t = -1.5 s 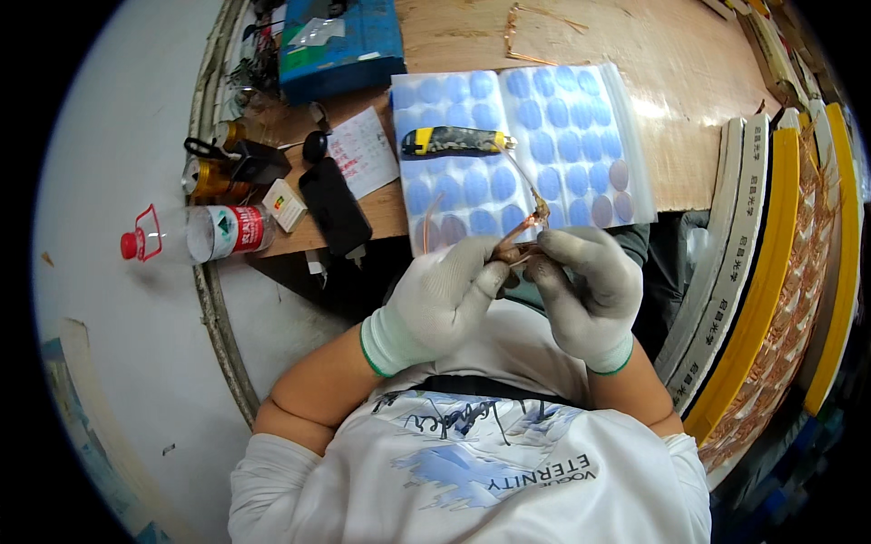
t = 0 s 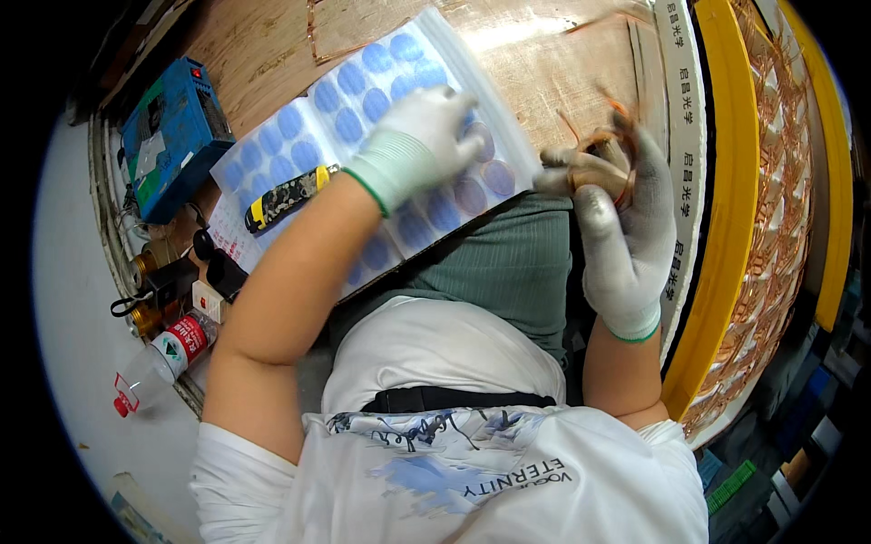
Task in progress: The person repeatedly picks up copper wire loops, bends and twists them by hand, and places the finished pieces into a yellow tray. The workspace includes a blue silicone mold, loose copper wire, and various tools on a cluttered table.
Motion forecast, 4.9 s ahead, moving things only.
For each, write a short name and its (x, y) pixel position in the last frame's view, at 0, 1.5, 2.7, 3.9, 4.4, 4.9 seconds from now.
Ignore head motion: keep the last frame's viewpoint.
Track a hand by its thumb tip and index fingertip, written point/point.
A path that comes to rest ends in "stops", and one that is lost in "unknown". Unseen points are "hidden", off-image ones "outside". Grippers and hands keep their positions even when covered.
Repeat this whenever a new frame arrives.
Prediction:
copper-colored eyeglass frame: (603, 152) (358, 333) (541, 123) (563, 131) stops
copper-colored eyeglass frame: (312, 30) (312, 30) (280, 71) (345, 331) (363, 345) (380, 344)
brown tinted oval lens: (479, 141) (330, 380) hidden hidden hidden hidden
left hand: (476, 132)/(464, 105) (347, 370)/(348, 350) (282, 53)/(289, 49) (340, 369)/(350, 344) (347, 372)/(363, 354) (357, 381)/(362, 359)
right hand: (590, 191)/(611, 114) (373, 365)/(359, 348) (533, 126)/(529, 98) (360, 344)/(350, 325) (382, 370)/(379, 349) (398, 357)/(392, 342)

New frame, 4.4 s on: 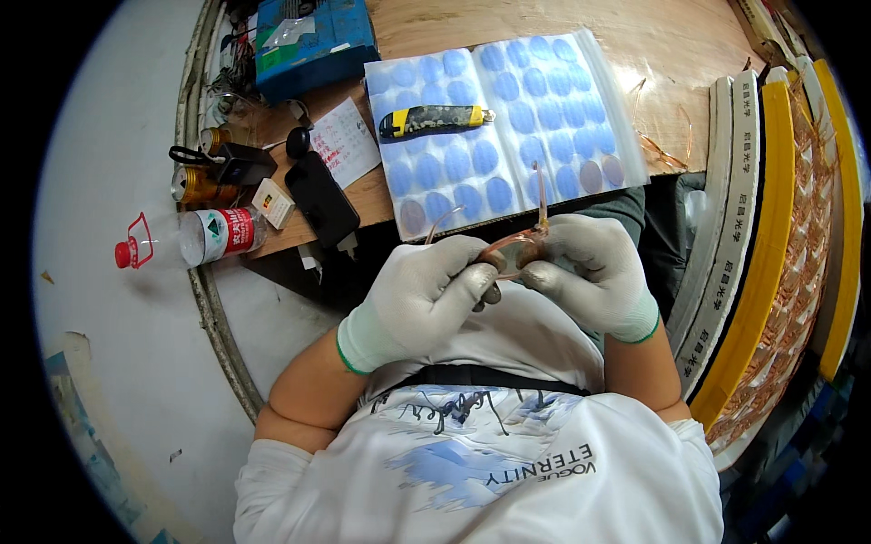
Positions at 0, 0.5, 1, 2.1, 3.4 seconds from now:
copper-colored eyeglass frame: (501, 253) (521, 253) (603, 251) (618, 208) (585, 221)
brown tinted oval lens: (591, 177) (591, 177) (591, 177) (591, 177) (551, 237)
left hand: (482, 271)/(496, 264) (507, 273)/(509, 258) (530, 280)/(538, 279) (595, 221)/(597, 213) (546, 225)/(553, 200)
right hand: (525, 274)/(524, 255) (544, 265)/(538, 253) (586, 277)/(571, 268) (627, 220)/(636, 193) (577, 257)/(558, 240)

